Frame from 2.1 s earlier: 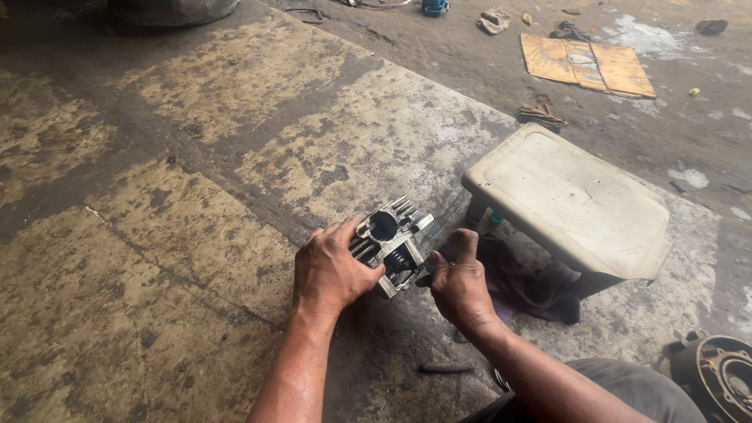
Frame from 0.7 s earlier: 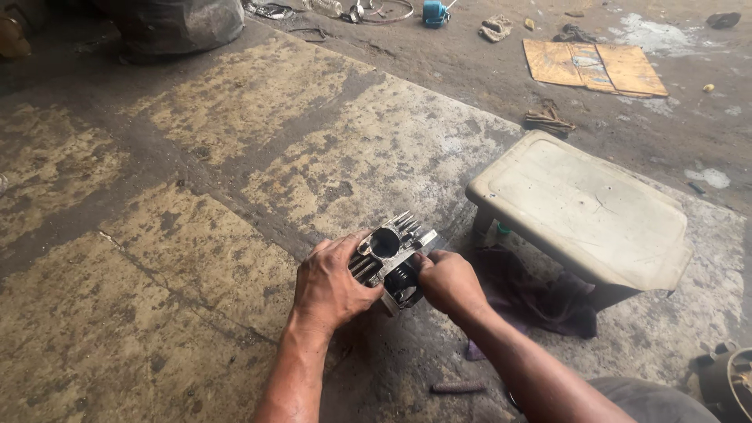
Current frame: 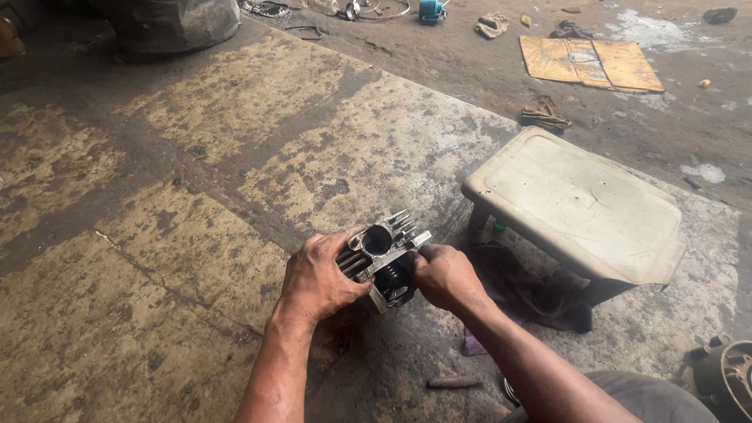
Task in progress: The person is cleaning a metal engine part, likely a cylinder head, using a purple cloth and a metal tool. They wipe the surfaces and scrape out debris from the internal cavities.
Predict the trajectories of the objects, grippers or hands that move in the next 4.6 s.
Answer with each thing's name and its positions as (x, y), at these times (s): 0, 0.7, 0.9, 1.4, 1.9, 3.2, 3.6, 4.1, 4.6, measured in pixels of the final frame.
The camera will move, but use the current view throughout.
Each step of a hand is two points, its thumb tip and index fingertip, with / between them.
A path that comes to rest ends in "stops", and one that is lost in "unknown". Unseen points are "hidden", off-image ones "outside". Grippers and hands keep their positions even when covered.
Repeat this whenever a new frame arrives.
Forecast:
flat metal scraper blade: (412, 257) (412, 258) (418, 256) (417, 256) (418, 256) (416, 273) (422, 286) (423, 271) (421, 273)
left hand: (375, 285)/(359, 230) (376, 279)/(355, 230) (374, 279)/(355, 225) (371, 286)/(360, 230) (373, 289)/(359, 228) (379, 274)/(343, 228) stops
right hand: (414, 253)/(413, 256) (434, 262)/(422, 265) (435, 258)/(425, 261) (439, 265)/(420, 255) (438, 268)/(422, 254) (430, 280)/(427, 281) (430, 288)/(426, 282) (431, 281)/(424, 268) (428, 286)/(420, 279)

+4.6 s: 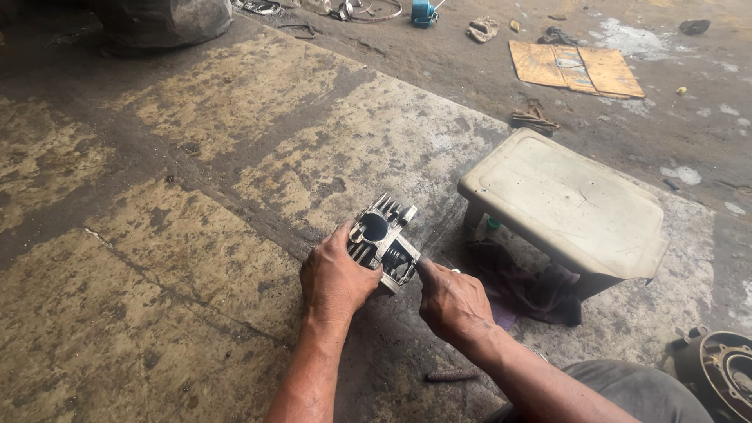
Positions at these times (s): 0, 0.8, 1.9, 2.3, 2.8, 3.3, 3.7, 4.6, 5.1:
flat metal scraper blade: (422, 266) (421, 266) (419, 265) (406, 303) (389, 353) stops
purple cloth: (524, 289) (524, 289) (524, 289) (524, 289) (510, 280) (431, 285) (418, 254) (398, 252) (449, 230)
left hand: (382, 270)/(346, 222) (381, 267)/(348, 220) (380, 267)/(348, 219) (380, 268)/(347, 222) (381, 268)/(350, 222) (383, 271)/(349, 220) (376, 272)/(351, 224) (380, 251)/(349, 221) (386, 258)/(352, 226)
right hand: (428, 279)/(419, 273) (426, 279)/(419, 277) (420, 277)/(417, 273) (430, 273)/(425, 267) (483, 265)/(496, 256) (437, 254)/(440, 238) (421, 268)/(420, 260) (400, 278)/(395, 276) (460, 223)/(446, 216)

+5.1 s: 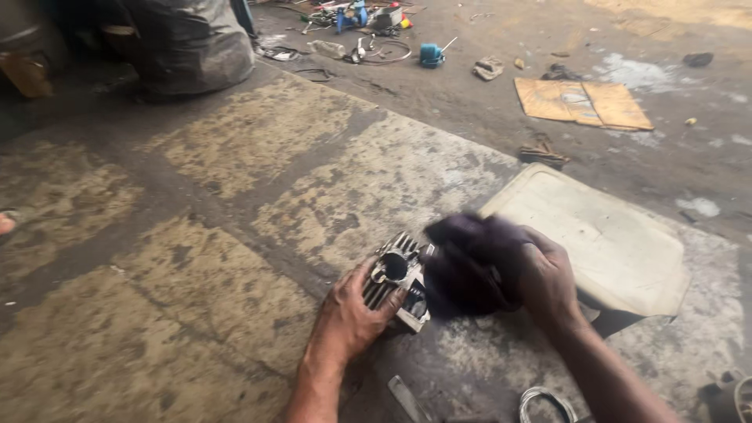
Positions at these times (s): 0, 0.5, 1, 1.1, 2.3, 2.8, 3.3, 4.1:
finned metal cylinder head: (398, 281) (404, 278) (403, 267) (391, 261) (360, 282) (362, 267) (378, 276) (379, 284)
purple cloth: (472, 266) (472, 374) (508, 296) (510, 272) (450, 344) (454, 311) (438, 301) (463, 312)
left hand: (408, 290)/(374, 257) (387, 275)/(374, 253) (406, 283)/(367, 247) (378, 271)/(354, 253) (321, 275)/(325, 287) (321, 269)/(312, 277) (352, 287)/(337, 282) (361, 278)/(345, 267)
right hand: (482, 257)/(468, 250) (470, 314)/(447, 296) (515, 253)/(494, 252) (524, 247)/(510, 248) (410, 309)/(395, 271) (449, 291)/(443, 254) (415, 261)/(416, 249) (482, 288)/(491, 262)

